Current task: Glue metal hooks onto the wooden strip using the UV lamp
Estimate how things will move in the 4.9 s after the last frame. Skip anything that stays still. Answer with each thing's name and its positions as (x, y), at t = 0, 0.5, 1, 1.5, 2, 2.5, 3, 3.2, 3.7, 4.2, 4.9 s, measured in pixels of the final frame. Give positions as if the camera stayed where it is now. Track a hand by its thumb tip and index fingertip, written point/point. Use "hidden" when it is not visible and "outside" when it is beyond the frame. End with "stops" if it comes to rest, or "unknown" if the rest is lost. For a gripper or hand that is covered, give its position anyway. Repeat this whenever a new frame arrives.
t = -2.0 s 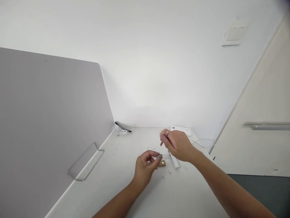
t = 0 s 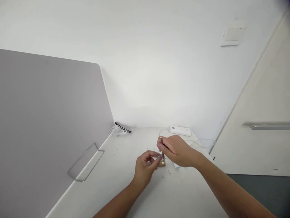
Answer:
slim pink metal-tipped tool: (162, 148) (160, 142) (157, 153) (163, 145) (159, 145) (160, 155) (164, 144) (161, 152) (165, 139) (159, 151) (163, 149)
right hand: (158, 146)/(165, 153) (159, 140)/(159, 145) (155, 149)/(160, 159) (160, 142)/(164, 150) (158, 142)/(159, 149) (155, 151)/(162, 161) (161, 142)/(167, 149) (157, 150)/(165, 157) (162, 137)/(165, 143) (156, 148)/(159, 155) (159, 144)/(165, 152)

